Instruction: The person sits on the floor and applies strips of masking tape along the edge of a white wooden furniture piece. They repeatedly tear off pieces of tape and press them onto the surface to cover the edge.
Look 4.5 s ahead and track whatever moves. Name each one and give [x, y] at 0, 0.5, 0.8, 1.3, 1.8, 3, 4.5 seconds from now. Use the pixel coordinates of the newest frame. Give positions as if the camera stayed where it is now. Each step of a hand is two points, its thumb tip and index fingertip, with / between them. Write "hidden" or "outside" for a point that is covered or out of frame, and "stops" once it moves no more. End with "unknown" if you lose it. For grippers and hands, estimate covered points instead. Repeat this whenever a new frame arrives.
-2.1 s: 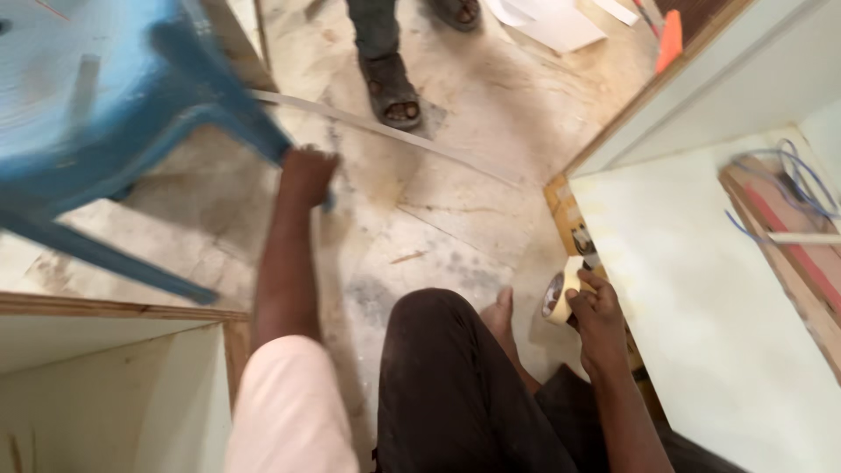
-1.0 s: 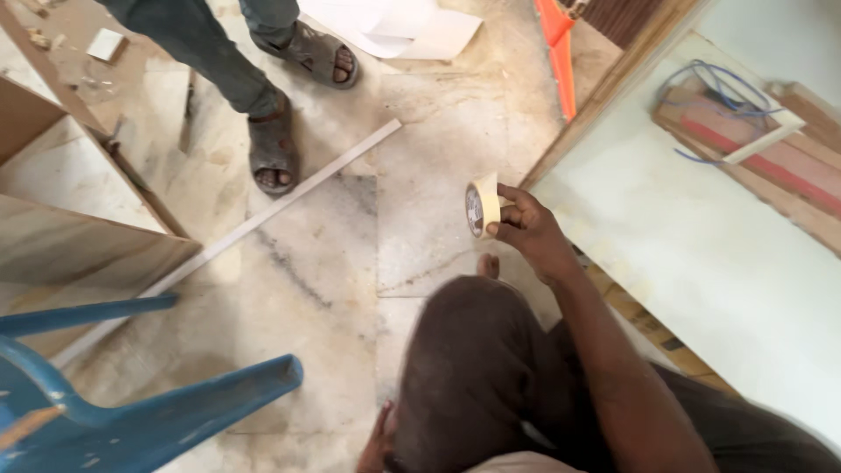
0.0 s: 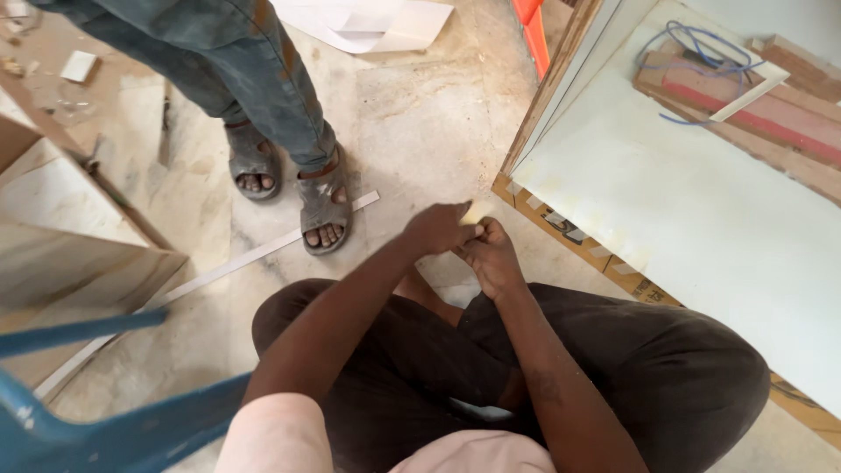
roll of masking tape: [473, 214] [471, 188] [472, 175] [472, 149] [471, 148] [508, 138] [493, 143]
left hand: [477, 230]/[464, 204] [477, 223]/[472, 209] [486, 203]/[478, 192] [480, 171]/[497, 162] [483, 171]/[489, 170] [510, 160]/[512, 169] [511, 163]/[513, 167]
right hand: [463, 241]/[468, 225] [489, 210]/[501, 201] [492, 197]/[497, 199] [498, 187]/[501, 200] [500, 184]/[505, 196] [495, 219]/[495, 181] [504, 207]/[516, 176]

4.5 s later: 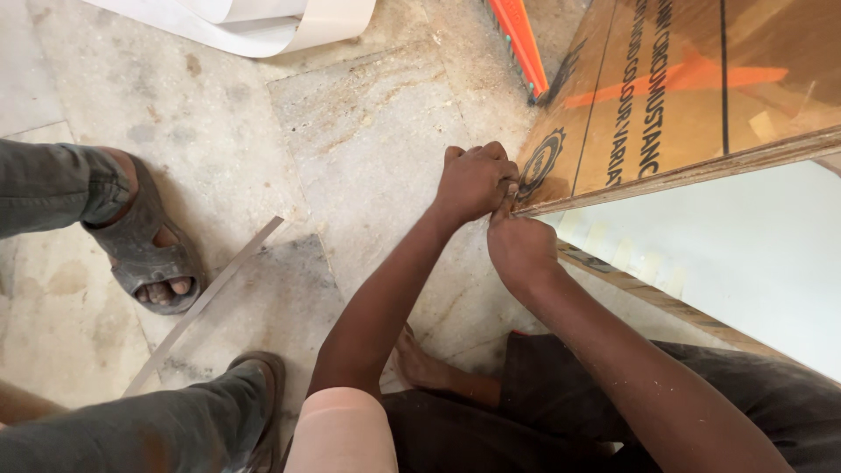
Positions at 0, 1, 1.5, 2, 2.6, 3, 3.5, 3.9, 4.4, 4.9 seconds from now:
roll of masking tape: [481, 160] [459, 167] [470, 166] [469, 198] [467, 238] [469, 247] [432, 254] [430, 249] [430, 206] [440, 223]
left hand: [510, 185]/[512, 187] [499, 171]/[452, 121] [521, 174]/[487, 130] [452, 186]/[445, 156] [482, 234]/[464, 202] [473, 244]/[464, 203] [445, 291]/[479, 257] [442, 285]/[475, 255] [466, 230]/[467, 229] [476, 245]/[477, 241]
right hand: [508, 235]/[513, 193] [487, 304]/[484, 251] [494, 297]/[500, 247] [535, 241]/[507, 209] [472, 269]/[485, 259] [467, 273]/[491, 264] [472, 265]/[481, 242] [473, 261]/[482, 243] [485, 248]/[490, 249] [498, 251]/[504, 261]

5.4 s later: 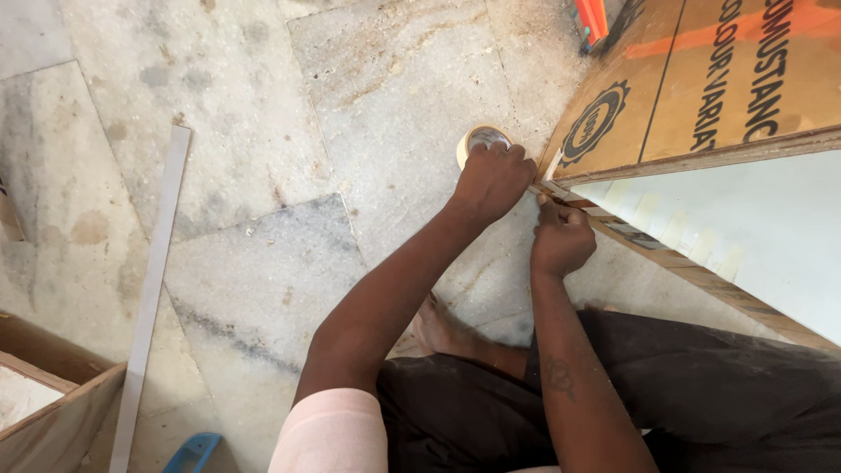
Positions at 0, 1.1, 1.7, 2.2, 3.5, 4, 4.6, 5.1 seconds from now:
roll of masking tape: [482, 148] [514, 113] [550, 109] [543, 117] [532, 101] [524, 69] [492, 136] [517, 126]
left hand: [520, 177]/[517, 176] [558, 134]/[552, 143] [555, 148]/[560, 151] [564, 155]/[561, 153] [561, 133]/[564, 125] [548, 93]/[549, 62] [544, 149]/[516, 95] [536, 148]/[503, 75]
right hand: [541, 195]/[546, 214] [536, 218]/[543, 173] [542, 204]/[557, 169] [538, 203]/[538, 209] [536, 188]/[538, 199] [529, 211]/[548, 160] [545, 248]/[529, 211] [558, 237]/[562, 229]

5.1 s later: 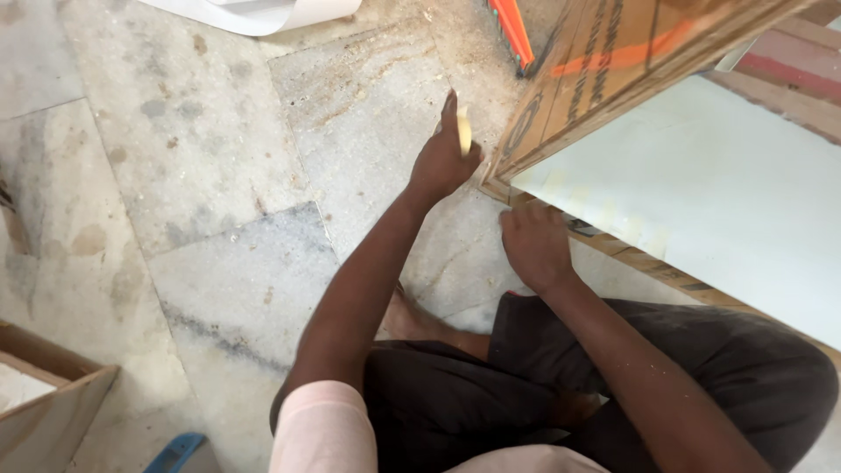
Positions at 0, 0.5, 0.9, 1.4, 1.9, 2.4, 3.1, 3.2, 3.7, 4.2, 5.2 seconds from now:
roll of masking tape: [461, 133] [467, 158] [469, 156] [475, 160] [469, 161] [477, 160] [436, 179] [438, 187] [573, 251] [672, 333] [710, 357]
left hand: [479, 151]/[444, 91] [493, 178]/[466, 117] [485, 184]/[471, 114] [495, 194]/[470, 120] [491, 188]/[464, 124] [488, 177]/[470, 128] [464, 191]/[414, 160] [470, 190]/[416, 170] [548, 232]/[531, 214] [587, 253]/[569, 241] [666, 253]/[665, 224]
right hand: [509, 230]/[512, 222] [503, 190]/[533, 163] [503, 196]/[538, 160] [500, 191]/[533, 162] [501, 189]/[529, 161] [500, 191]/[528, 164] [498, 248]/[503, 233] [504, 271]/[509, 249] [582, 285]/[600, 258] [682, 364]/[688, 341] [710, 378]/[700, 360]

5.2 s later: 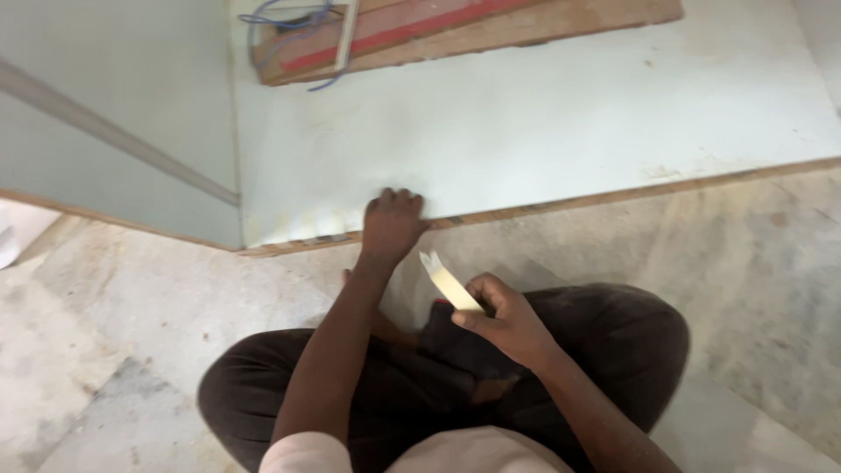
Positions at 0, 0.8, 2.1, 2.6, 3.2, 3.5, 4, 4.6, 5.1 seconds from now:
roll of masking tape: [460, 296] [584, 13] [386, 314] [461, 361] [460, 382] [450, 412] [419, 431] [414, 422] [424, 424]
left hand: [430, 226]/[416, 206] [591, 28]/[586, 34] [402, 310]/[390, 283] [479, 394]/[413, 375] [442, 442]/[415, 422] [446, 423]/[415, 410] [437, 429]/[394, 434] [418, 404]/[408, 400] [426, 410]/[420, 413]
right hand: [456, 314]/[465, 301] [788, 171]/[800, 178] [754, 119]/[727, 109] [502, 378]/[462, 345] [502, 379]/[464, 362] [494, 430]/[470, 416] [412, 418]/[397, 405] [413, 403]/[406, 391] [421, 407]/[419, 393]

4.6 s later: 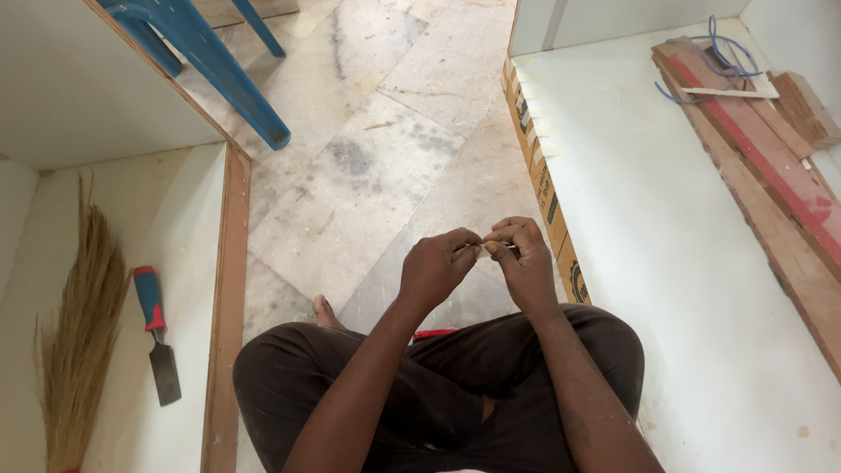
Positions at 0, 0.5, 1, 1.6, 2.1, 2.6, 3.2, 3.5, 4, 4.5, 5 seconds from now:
roll of masking tape: [463, 250] [463, 257] [458, 259] [452, 261] [436, 241] [439, 243] [442, 246] [428, 248] [448, 258] stops
small scrap of masking tape: hidden hidden hidden [511, 243] [486, 253] [482, 263] [471, 258] stops
left hand: [481, 250]/[478, 245] [476, 257]/[471, 253] [477, 262]/[470, 263] [471, 263]/[465, 254] [460, 252]/[421, 217] [461, 254]/[428, 217] [467, 256]/[436, 221] [453, 251]/[425, 219] [476, 268]/[446, 235] [473, 268]/[448, 231] [465, 261]/[442, 240]
right hand: [484, 244]/[489, 240] [478, 253]/[485, 253] [481, 252]/[481, 257] [513, 236]/[508, 234] [490, 250]/[486, 230] [493, 248]/[490, 233] [472, 262]/[476, 259] [474, 269]/[478, 268] [476, 264]/[476, 263] [481, 260]/[478, 258] [474, 263]/[475, 263]

